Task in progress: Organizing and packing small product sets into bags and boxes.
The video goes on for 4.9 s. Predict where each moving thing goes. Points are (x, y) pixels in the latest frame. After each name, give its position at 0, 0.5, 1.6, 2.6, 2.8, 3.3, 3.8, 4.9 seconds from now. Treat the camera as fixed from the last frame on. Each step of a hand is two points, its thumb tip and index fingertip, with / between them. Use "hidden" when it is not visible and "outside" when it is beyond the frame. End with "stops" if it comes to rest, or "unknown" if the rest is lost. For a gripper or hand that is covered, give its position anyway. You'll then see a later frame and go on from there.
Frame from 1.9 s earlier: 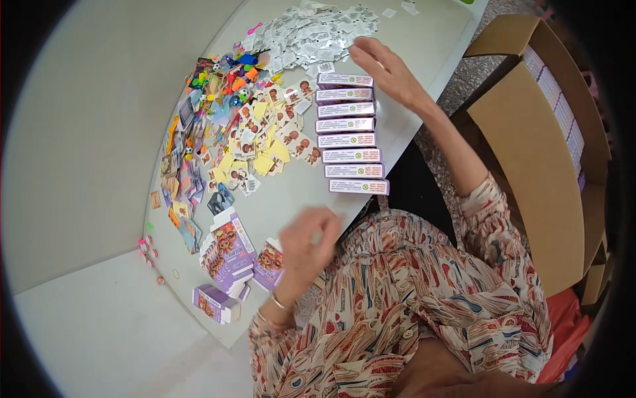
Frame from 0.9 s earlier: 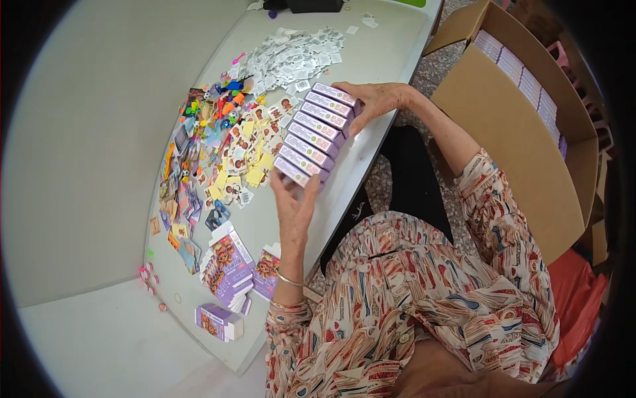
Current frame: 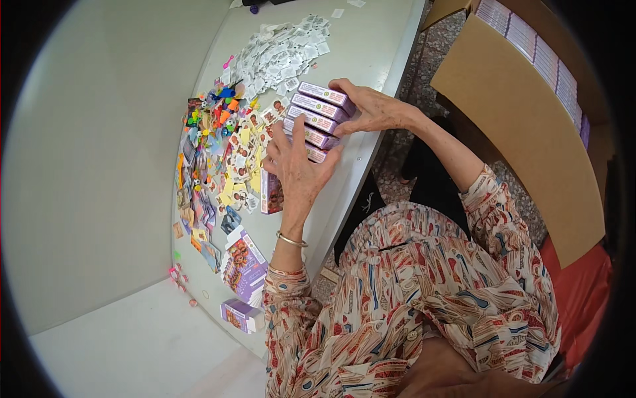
purple product box: (310, 136) (313, 137) (319, 163) (354, 151) (371, 145) (383, 178) (386, 185) (399, 188)
left hand: (335, 150)/(300, 120) (336, 150)/(291, 112) (305, 178)/(291, 160) (343, 186)/(326, 174) (354, 196)/(348, 183) (358, 159)/(361, 146) (358, 164)/(362, 154) (369, 198)/(380, 165)
right hand: (338, 135)/(333, 90) (347, 140)/(344, 89) (350, 171)/(344, 145) (354, 211)/(352, 111) (366, 166)/(349, 122) (392, 173)/(358, 189) (391, 163)/(355, 192) (404, 164)/(374, 197)

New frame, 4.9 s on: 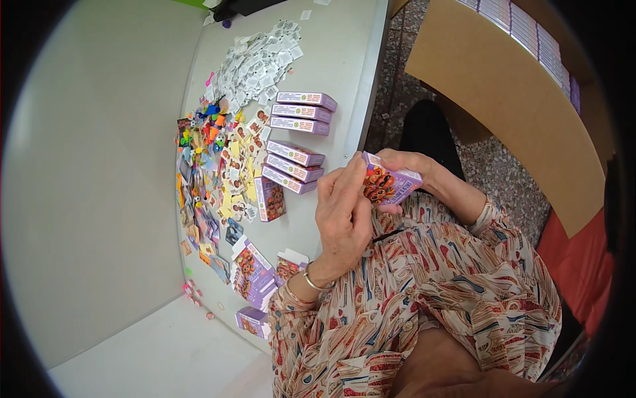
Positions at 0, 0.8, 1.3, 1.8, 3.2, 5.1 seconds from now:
purple product box: (386, 181) (372, 163) (361, 164) (280, 134) (313, 144) (295, 128)
left hand: (357, 195)/(362, 162) (344, 161)/(344, 143) (341, 166)/(335, 145) (263, 147)/(261, 128) (275, 150)/(271, 127) (271, 148)/(261, 129)
right hand: (387, 157)/(363, 193) (368, 135)/(347, 171) (352, 142)/(340, 167) (311, 115)/(309, 84) (319, 146)/(311, 126) (302, 132)/(294, 111)

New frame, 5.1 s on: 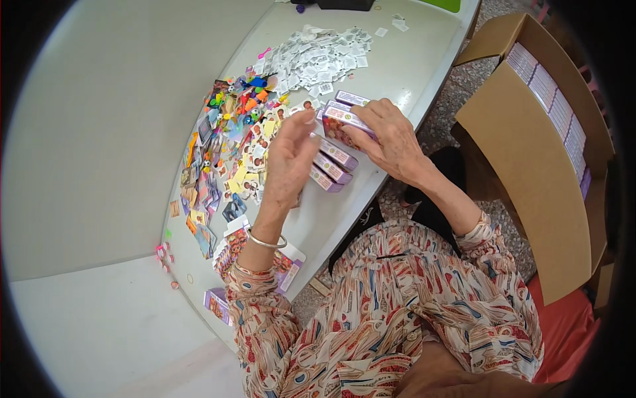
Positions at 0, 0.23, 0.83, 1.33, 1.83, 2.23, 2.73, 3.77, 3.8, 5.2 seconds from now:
row of purple product boxes: (336, 151) (336, 151) (336, 151) (331, 143) (330, 146) (338, 136) (353, 142) (352, 140) (349, 141) (556, 85)
purple product box: (348, 126) (330, 134) (336, 122) (334, 136) (335, 141) (346, 132) (358, 137) (354, 137) (351, 139) hidden
purple product box: (296, 197) (296, 197) (296, 197) (306, 185) (312, 185) (306, 175) (322, 169) (315, 175) (314, 176) (509, 86)
left hand: (318, 137)/(314, 115) (292, 153)/(288, 134) (292, 204)/(275, 188) (322, 203)/(295, 183) (321, 195)/(308, 180) (320, 191)/(296, 170) (353, 187)/(318, 174) (357, 180)/(313, 168) (355, 181)/(311, 169) (502, 131)/(489, 66)
right hand: (353, 133)/(353, 112) (336, 134)/(340, 113) (340, 132)/(344, 113) (330, 147)/(333, 123) (347, 112)/(354, 103) (378, 105)/(370, 99) (394, 131)/(389, 113) (413, 130)/(392, 104) (408, 131)/(390, 108) (555, 93)/(572, 69)

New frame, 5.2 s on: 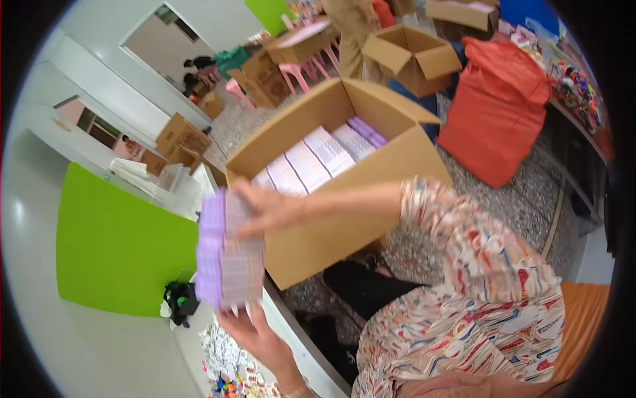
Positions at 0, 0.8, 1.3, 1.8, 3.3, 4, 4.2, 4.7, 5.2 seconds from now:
row of purple product boxes: (229, 249) (340, 116) (351, 120) (348, 121) (346, 133) (336, 125) (341, 126) (342, 127) (346, 127)
purple product box: (227, 297) (342, 135) (362, 133) (360, 131) (372, 154) (368, 150) stops
left hand: (256, 301)/(222, 294) (344, 135)/(345, 137) (368, 136)/(370, 140) (373, 137)/(374, 143) (372, 169)/(373, 159) (361, 148)/(358, 130) (368, 148)/(357, 126) (364, 151)/(338, 125) (362, 153)/(339, 127)
right hand: (241, 237)/(231, 194) (320, 104)/(330, 99) (331, 121)/(339, 114) (329, 124)/(338, 117) (336, 125)/(346, 120) (334, 124)/(339, 127) (334, 122)/(340, 125) (332, 116)/(344, 120) (347, 137)/(355, 139)

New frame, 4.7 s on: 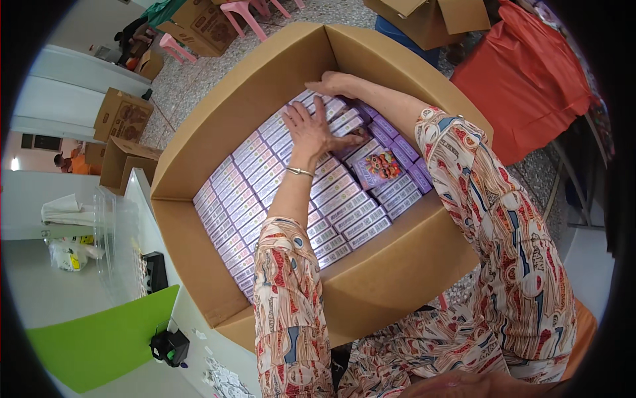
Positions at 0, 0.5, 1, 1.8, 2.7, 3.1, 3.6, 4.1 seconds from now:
row of purple product boxes: (330, 110) (338, 112) (332, 115) (326, 113) (334, 110) (335, 108) (333, 108) (313, 140)
purple product box: (376, 167) (376, 167) (389, 166) (357, 137) (362, 136) (361, 133) (352, 135) hidden
left hand: (362, 140)/(318, 94) (359, 145)/(320, 101) (378, 172)/(381, 151) (355, 146)/(348, 118) (363, 151)/(351, 107) (357, 145)/(343, 104) (358, 147)/(326, 101) (345, 222)/(313, 179)
right hand: (306, 79)/(324, 80) (331, 111)/(341, 111) (323, 107)/(331, 117) (324, 98)/(338, 114) (329, 93)/(340, 100) (315, 97)/(338, 98) (340, 127)/(349, 112) (372, 132)/(359, 123)

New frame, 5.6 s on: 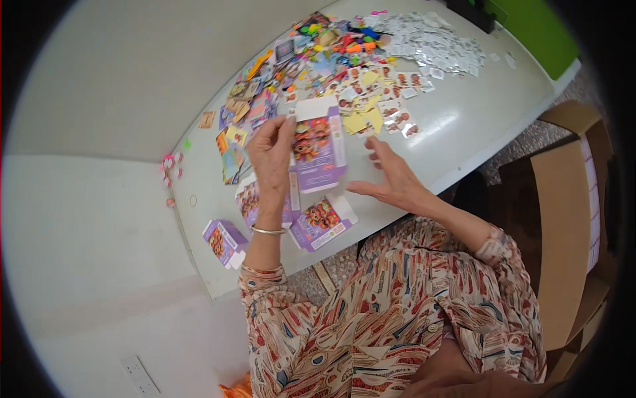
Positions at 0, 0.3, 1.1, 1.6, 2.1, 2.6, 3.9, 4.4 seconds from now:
purple folding carton: (317, 144) (395, 131) (421, 164) (426, 167) (426, 171) (427, 174) (447, 124) (447, 124)
purple folding carton: (278, 199) (278, 199) (278, 199) (278, 199) (278, 199) (278, 199) (296, 194) (338, 158)
left hand: (297, 123)/(297, 122) (379, 119)/(377, 116) (409, 168)/(410, 123) (410, 175)/(416, 140) (405, 148)/(405, 139) (406, 160)/(410, 147) (291, 189)/(273, 186) (319, 152)/(316, 155)
right hand: (356, 187)/(372, 138) (379, 160)/(410, 121) (419, 187)/(416, 164) (420, 190)/(415, 162) (421, 190)/(421, 166) (422, 191)/(420, 165) (335, 196)/(337, 179) (330, 180)/(348, 147)

